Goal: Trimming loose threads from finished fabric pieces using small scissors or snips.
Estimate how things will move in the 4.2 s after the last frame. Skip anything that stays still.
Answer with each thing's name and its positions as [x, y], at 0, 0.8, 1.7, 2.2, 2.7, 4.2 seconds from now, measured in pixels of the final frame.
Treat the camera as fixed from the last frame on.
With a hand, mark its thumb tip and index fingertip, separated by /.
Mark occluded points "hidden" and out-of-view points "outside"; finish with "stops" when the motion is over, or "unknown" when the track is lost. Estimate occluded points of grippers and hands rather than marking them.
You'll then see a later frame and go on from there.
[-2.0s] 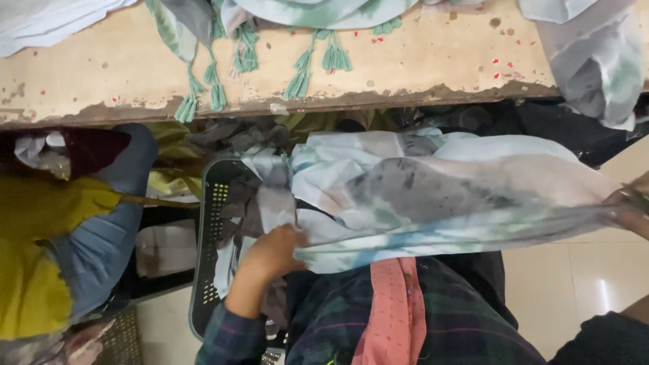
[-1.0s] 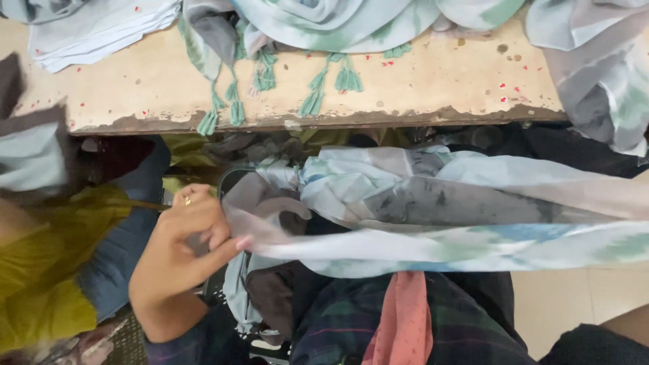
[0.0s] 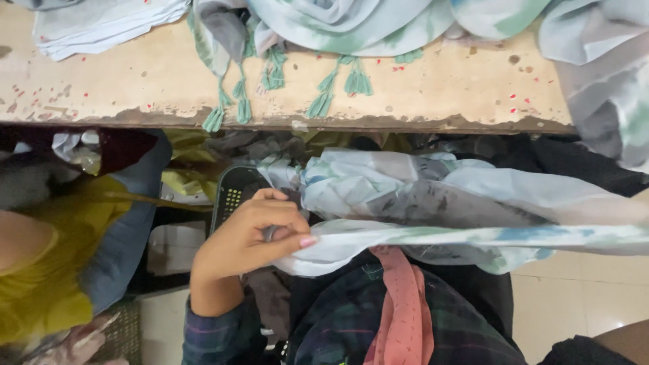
pale blue, green and grey patterned scarf: [446, 208] [418, 199] [423, 205] [425, 209] [415, 213] [432, 202]
small green thread snips: hidden [432, 224] [492, 214] [530, 208] [484, 194] [453, 232]
left hand: [319, 242]/[309, 245] [399, 239]/[401, 200] [414, 251]/[408, 220] [370, 266]/[356, 257] [347, 225]/[348, 222] [417, 245]/[422, 241]
right hand: [592, 212]/[594, 191] [403, 225]/[402, 220] [450, 225]/[450, 216] [481, 216]/[485, 214] [460, 204]/[459, 181] [451, 237]/[421, 234]

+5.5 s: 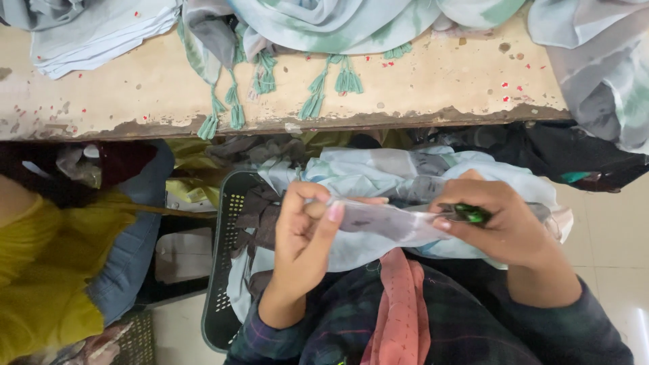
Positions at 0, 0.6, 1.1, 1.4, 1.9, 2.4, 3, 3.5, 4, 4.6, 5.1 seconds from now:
small green thread snips: [464, 213] [506, 205] [508, 214] [460, 224] [450, 225] [495, 182] [479, 215] [480, 216] [464, 233] [478, 211] [464, 210]
left hand: [336, 209]/[331, 207] [327, 210]/[329, 217] [391, 230]/[332, 236] [396, 230]/[339, 240] [407, 240]/[370, 217] [394, 237]/[390, 214] [307, 213]/[301, 211] [389, 226]/[389, 237] [417, 251]/[380, 232] [416, 259]/[444, 246] [412, 256]/[429, 195]
right hand: [432, 223]/[431, 223] [475, 200]/[472, 202] [474, 201]/[465, 203] [422, 236]/[416, 210] [418, 224]/[412, 222] [448, 177]/[476, 191] [454, 220]/[447, 217] [455, 211]/[445, 218] [425, 227]/[418, 219] [435, 213]/[433, 207] [458, 209]/[437, 204]

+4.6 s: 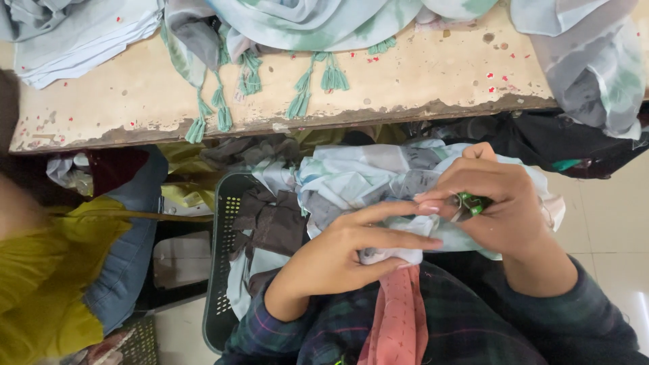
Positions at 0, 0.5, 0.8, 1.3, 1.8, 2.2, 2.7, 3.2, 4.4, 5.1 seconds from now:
small green thread snips: [467, 204] [454, 203] [445, 209] [450, 207] [448, 219] [468, 192] [428, 221] [440, 215] [494, 203] [453, 219]
left hand: [406, 255]/[433, 240] [402, 252]/[416, 190] [404, 255]/[418, 195] [403, 254]/[415, 183] [394, 244]/[402, 181] [397, 250]/[417, 220] [395, 253]/[410, 194] [323, 218]/[306, 165] [398, 244]/[371, 229] [395, 243]/[361, 228]
right hand: [424, 208]/[422, 201] [448, 203]/[427, 199] [433, 206]/[452, 218] [435, 221]/[432, 209] [442, 210]/[406, 224] [442, 190]/[432, 188] [417, 223]/[412, 231] [412, 229]/[412, 225] [445, 197]/[449, 200] [435, 213]/[436, 225]

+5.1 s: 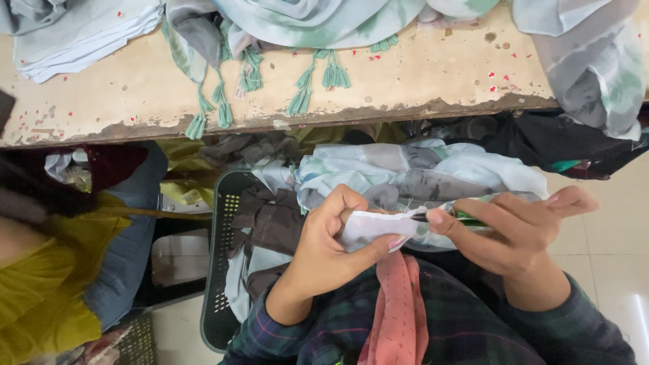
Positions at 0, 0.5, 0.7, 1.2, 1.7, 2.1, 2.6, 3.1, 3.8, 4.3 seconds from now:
pale blue, green and grey patterned scarf: [406, 193] [405, 192] [407, 192] [408, 187] [409, 182] [412, 182] [411, 182] [411, 180] [415, 194] [405, 195]
small green thread snips: [454, 217] [471, 215] [462, 205] [465, 210] [472, 201] [442, 199] [438, 203] [436, 206] [425, 214] [422, 209]
left hand: [396, 240]/[362, 225] [394, 243]/[360, 226] [386, 242]/[353, 224] [402, 234]/[389, 195] [402, 234]/[431, 212] [394, 235]/[412, 194] [393, 238]/[412, 196] [394, 239]/[415, 197] [398, 245]/[410, 182] [375, 242]/[343, 161]
right hand: [436, 210]/[437, 223] [456, 213]/[450, 205] [427, 229]/[425, 193] [423, 213]/[421, 213] [438, 196]/[431, 197] [440, 200]/[434, 198] [433, 197]/[431, 202] [428, 201]/[430, 204] [416, 214]/[423, 211] [406, 232]/[394, 209]

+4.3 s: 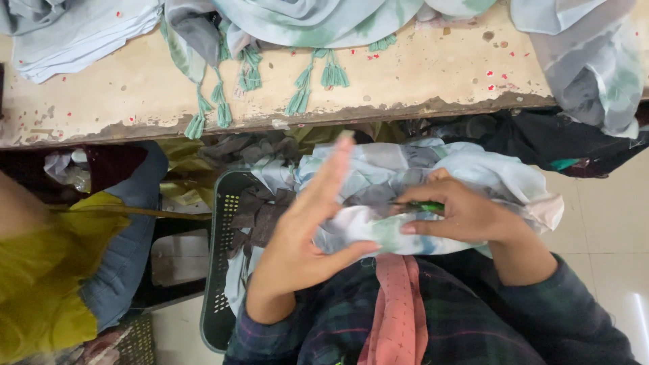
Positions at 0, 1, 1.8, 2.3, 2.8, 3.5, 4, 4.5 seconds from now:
pale blue, green and grey patterned scarf: [406, 193] [411, 193] [406, 188] [407, 188] [413, 186] [417, 195] [412, 200] [404, 206]
small green thread snips: [423, 207] [450, 209] [448, 228] [488, 195] [452, 204] [437, 209] [475, 212] [492, 217]
left hand: [375, 240]/[344, 158] [368, 220]/[378, 186] [407, 239]/[389, 230] [393, 248]/[431, 210] [392, 247]/[419, 193] [388, 246]/[415, 187] [317, 230]/[314, 186] [218, 249]/[185, 209]
right hand: [406, 230]/[394, 207] [431, 214]/[423, 210] [413, 209]/[409, 211] [446, 195]/[441, 189] [437, 204]/[436, 204] [434, 210]/[433, 209] [455, 228]/[447, 218] [474, 227]/[463, 216]

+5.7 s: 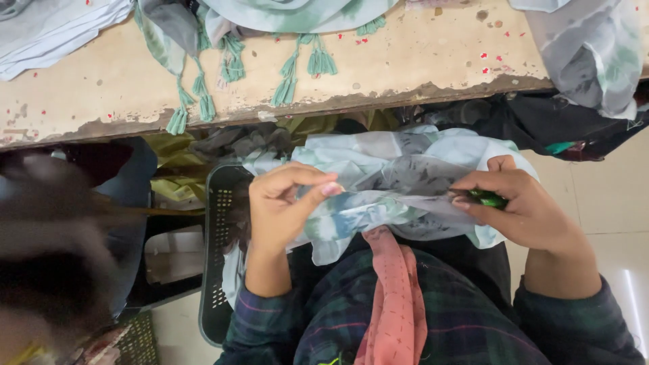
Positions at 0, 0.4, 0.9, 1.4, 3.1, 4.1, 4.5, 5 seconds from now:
small green thread snips: [481, 198] [430, 207] [423, 209] [445, 202] [516, 212] [435, 225] [474, 210] [458, 218]
left hand: [337, 185]/[334, 180] [375, 201]/[374, 192] [367, 187]/[367, 181] [427, 232]/[414, 204] [326, 224]/[282, 235] [404, 229]/[376, 220] [402, 235]/[376, 219] [405, 235]/[378, 224]
right hand: [456, 203]/[455, 205] [414, 208]/[413, 188] [412, 206]/[410, 199] [439, 226]/[443, 197] [495, 212]/[468, 194] [402, 219]/[397, 203] [460, 233]/[441, 190] [439, 208]/[423, 213]

